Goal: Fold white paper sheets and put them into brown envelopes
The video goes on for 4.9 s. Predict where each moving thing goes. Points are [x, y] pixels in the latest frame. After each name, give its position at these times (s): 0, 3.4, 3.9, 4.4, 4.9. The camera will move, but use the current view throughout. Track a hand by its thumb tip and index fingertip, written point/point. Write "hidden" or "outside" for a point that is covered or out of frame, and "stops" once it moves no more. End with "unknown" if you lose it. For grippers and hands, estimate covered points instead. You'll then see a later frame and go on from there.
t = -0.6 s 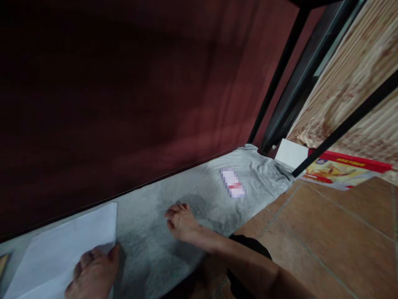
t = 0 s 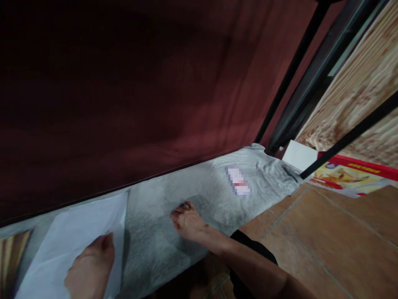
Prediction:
white paper sheet: [76, 248] [168, 218] [174, 221] [175, 218] [166, 206]
left hand: [111, 235]/[108, 244] [137, 215]/[134, 212] unknown
right hand: [176, 222]/[174, 223] [192, 200]/[189, 194] [189, 200]/[186, 197] [191, 196]/[190, 190] [191, 189]/[192, 185]

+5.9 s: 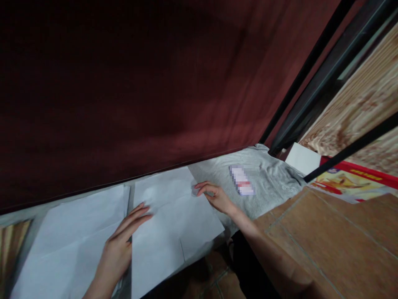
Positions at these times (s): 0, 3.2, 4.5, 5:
white paper sheet: [171, 223] [169, 216] [173, 226] [171, 206]
left hand: [146, 231]/[152, 221] [145, 247]/[162, 226] [150, 254]/[168, 235] [153, 231]/[156, 235]
right hand: [200, 195]/[197, 199] [199, 216]/[193, 220] [205, 221]/[198, 223] [201, 203]/[201, 208]

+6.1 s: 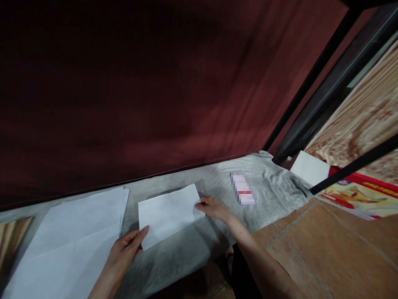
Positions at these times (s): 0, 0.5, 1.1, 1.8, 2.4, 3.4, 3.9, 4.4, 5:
left hand: [151, 227]/[147, 240] [148, 227]/[145, 239] [148, 227]/[146, 237] [147, 223]/[143, 226] [174, 217]/[167, 202] [168, 224]/[167, 208] [162, 228]/[152, 212] [172, 225]/[167, 208] [162, 227]/[150, 214]
right hand: [197, 207]/[198, 212] [198, 207]/[197, 209] [201, 209]/[200, 208] [168, 224]/[171, 207] [176, 218]/[178, 202] [171, 221]/[173, 206] [188, 214]/[191, 198] [186, 217]/[186, 201] [197, 207]/[199, 194]

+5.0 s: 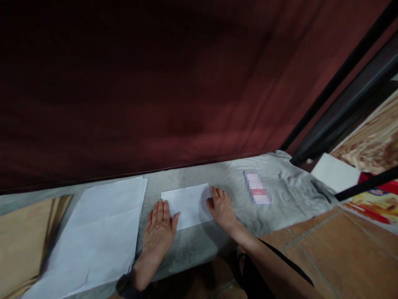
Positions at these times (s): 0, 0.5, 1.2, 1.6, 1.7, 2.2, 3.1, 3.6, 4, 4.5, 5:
white paper sheet: [188, 206] [189, 204] [187, 197] [185, 212] [185, 215] [184, 217] [202, 182] [193, 197] [187, 206] stops
left hand: [177, 216]/[166, 203] [177, 215]/[166, 201] [161, 201]/[160, 192] [188, 217]/[194, 204] [189, 218]/[194, 205] [175, 206]/[173, 193] [149, 197]/[156, 191] [175, 211]/[167, 197] unknown
right hand: [210, 201]/[212, 188] [209, 199]/[207, 201] [201, 218]/[192, 216] [191, 242]/[189, 239] [190, 244]/[189, 241] [195, 248]/[185, 238] [220, 192]/[209, 192] [215, 198]/[211, 197] [209, 205]/[208, 190] [187, 221]/[185, 204] [199, 214]/[202, 197]

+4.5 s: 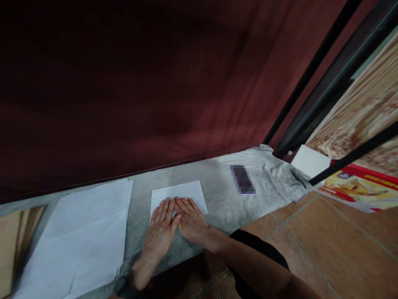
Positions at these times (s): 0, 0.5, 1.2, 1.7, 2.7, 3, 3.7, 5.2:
left hand: [178, 219]/[174, 201] [166, 221]/[158, 206] [176, 212]/[177, 196] [167, 209]/[162, 196] [179, 212]/[179, 198] [177, 213]/[172, 198] [176, 215]/[175, 199] [178, 210]/[171, 197]
right hand: [176, 219]/[173, 203] [188, 211]/[190, 194] [178, 208]/[178, 194] [181, 207]/[183, 192] [183, 208]/[183, 195] [189, 202]/[191, 189] [180, 211]/[178, 197] [190, 206]/[189, 192]

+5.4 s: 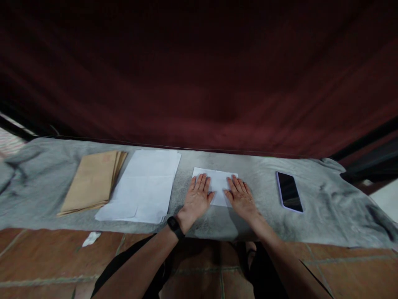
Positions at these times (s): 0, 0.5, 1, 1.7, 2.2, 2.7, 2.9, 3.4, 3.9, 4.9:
white paper sheet: [215, 186] [215, 187] [215, 187] [217, 185] [232, 162] [210, 187] [208, 190] [207, 200] [211, 195] [216, 185]
left hand: [214, 193]/[210, 179] [214, 193]/[210, 180] [212, 192]/[211, 179] [212, 191]/[210, 179] [201, 183]/[199, 171] [193, 167]/[200, 172] [189, 162]/[203, 169] [205, 178]/[203, 169] [206, 172]/[204, 162] [216, 203]/[221, 190]
right hand: [226, 192]/[229, 179] [239, 188]/[241, 183] [237, 189]/[236, 188] [234, 189]/[231, 190] [253, 177]/[247, 172] [230, 206]/[219, 199] [224, 213]/[214, 207] [210, 225]/[204, 216] [234, 185]/[232, 188] [238, 189]/[236, 178]

